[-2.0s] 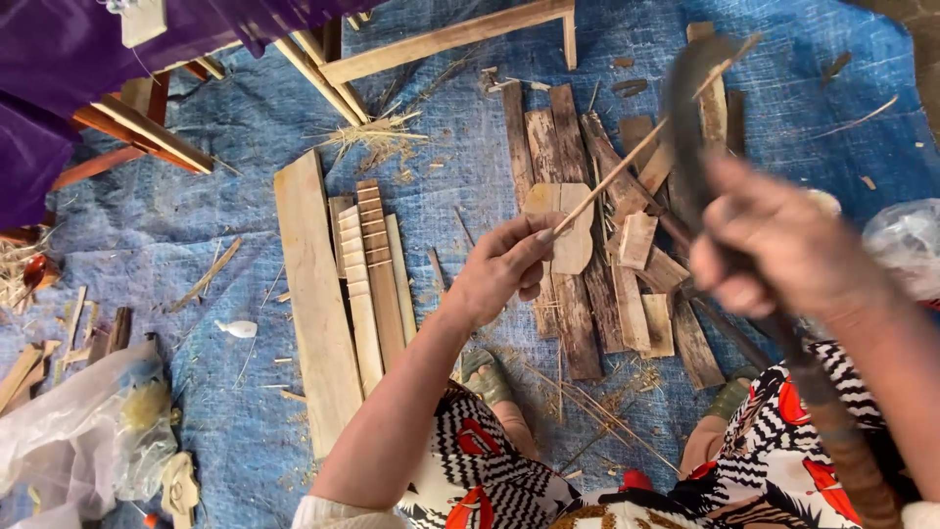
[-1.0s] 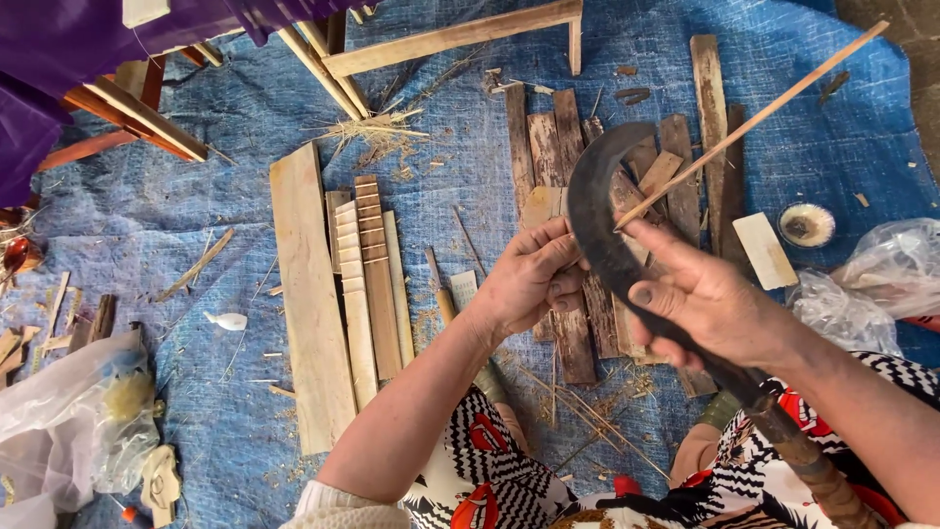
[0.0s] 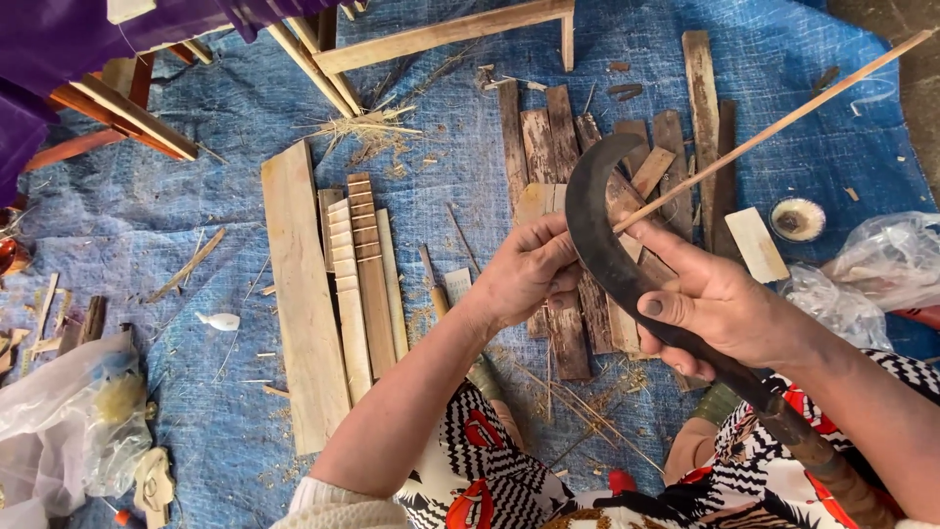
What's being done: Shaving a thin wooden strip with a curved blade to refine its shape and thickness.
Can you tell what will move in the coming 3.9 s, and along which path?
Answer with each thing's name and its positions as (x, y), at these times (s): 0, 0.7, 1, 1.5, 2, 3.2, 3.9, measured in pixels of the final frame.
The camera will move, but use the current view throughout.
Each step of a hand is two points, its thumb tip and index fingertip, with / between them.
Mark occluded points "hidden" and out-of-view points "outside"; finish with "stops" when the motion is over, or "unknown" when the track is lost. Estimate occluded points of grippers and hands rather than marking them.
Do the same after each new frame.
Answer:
thin wooden strip: (754, 141) (697, 166) (674, 183) (694, 173) (664, 177) (730, 146) (717, 147)
curved billhook knife with wooden handle: (712, 360) (724, 340) (773, 305) (709, 344) (807, 304) (690, 356) (682, 364)
left hand: (583, 231)/(592, 244) (565, 244)/(583, 242) (545, 251)/(566, 248) (551, 248)/(568, 251) (524, 249)/(543, 243) (583, 243)/(592, 249) (580, 240)/(599, 237)
right hand: (649, 297)/(625, 217) (667, 265)/(631, 198) (726, 221)/(694, 160) (652, 275)/(616, 222) (775, 200)/(799, 89) (639, 294)/(615, 201) (624, 311)/(611, 218)

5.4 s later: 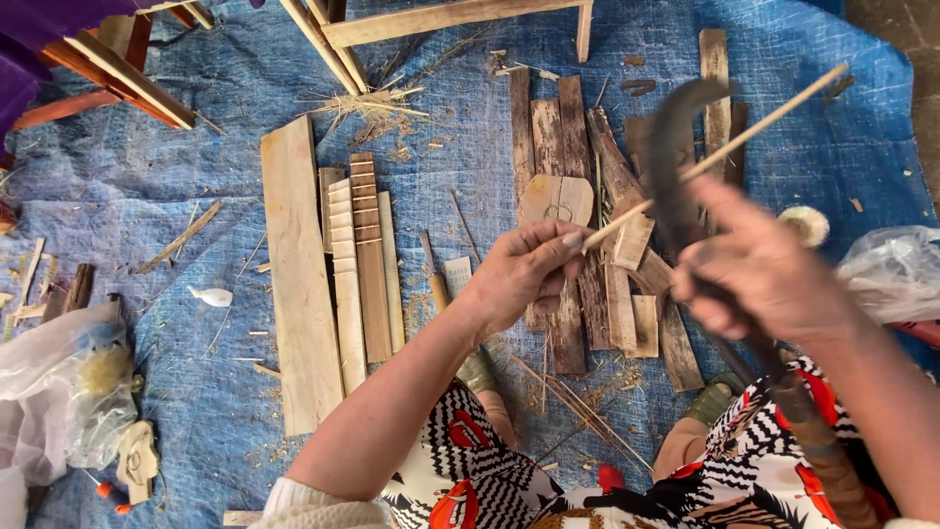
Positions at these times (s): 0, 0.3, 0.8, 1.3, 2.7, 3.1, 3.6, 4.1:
thin wooden strip: (705, 163) (691, 154) (686, 166) (628, 167) (693, 173) (698, 168) (703, 164) (720, 175)
curved billhook knife with wooden handle: (749, 326) (719, 321) (708, 331) (873, 255) (770, 302) (731, 331) (707, 346) (715, 348)
left hand: (573, 241)/(591, 246) (562, 227)/(578, 235) (563, 229)/(573, 242) (523, 231)/(541, 241) (570, 245)/(590, 250) (566, 241)/(589, 246) (564, 242)/(578, 250) (574, 245)/(593, 251)
right hand: (699, 245)/(672, 165) (670, 246)/(633, 195) (656, 260)/(630, 187) (867, 138)/(862, 71) (721, 223)/(692, 153) (678, 251)/(637, 188) (654, 268)/(620, 191) (661, 284)/(630, 217)

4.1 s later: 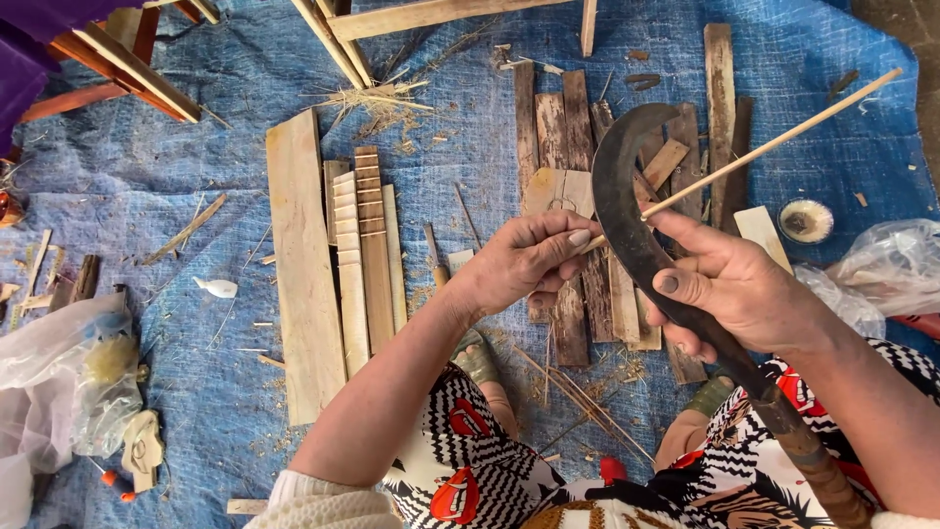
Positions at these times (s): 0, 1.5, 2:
thin wooden strip: (730, 168) (660, 174) (655, 186)
curved billhook knife with wooden handle: (720, 342) (806, 280) (786, 295)
left hand: (580, 237)/(598, 244) (523, 244)/(544, 249) (524, 247)/(543, 253)
right hand: (667, 277)/(637, 210) (777, 186)/(772, 104) (752, 207)/(721, 138)

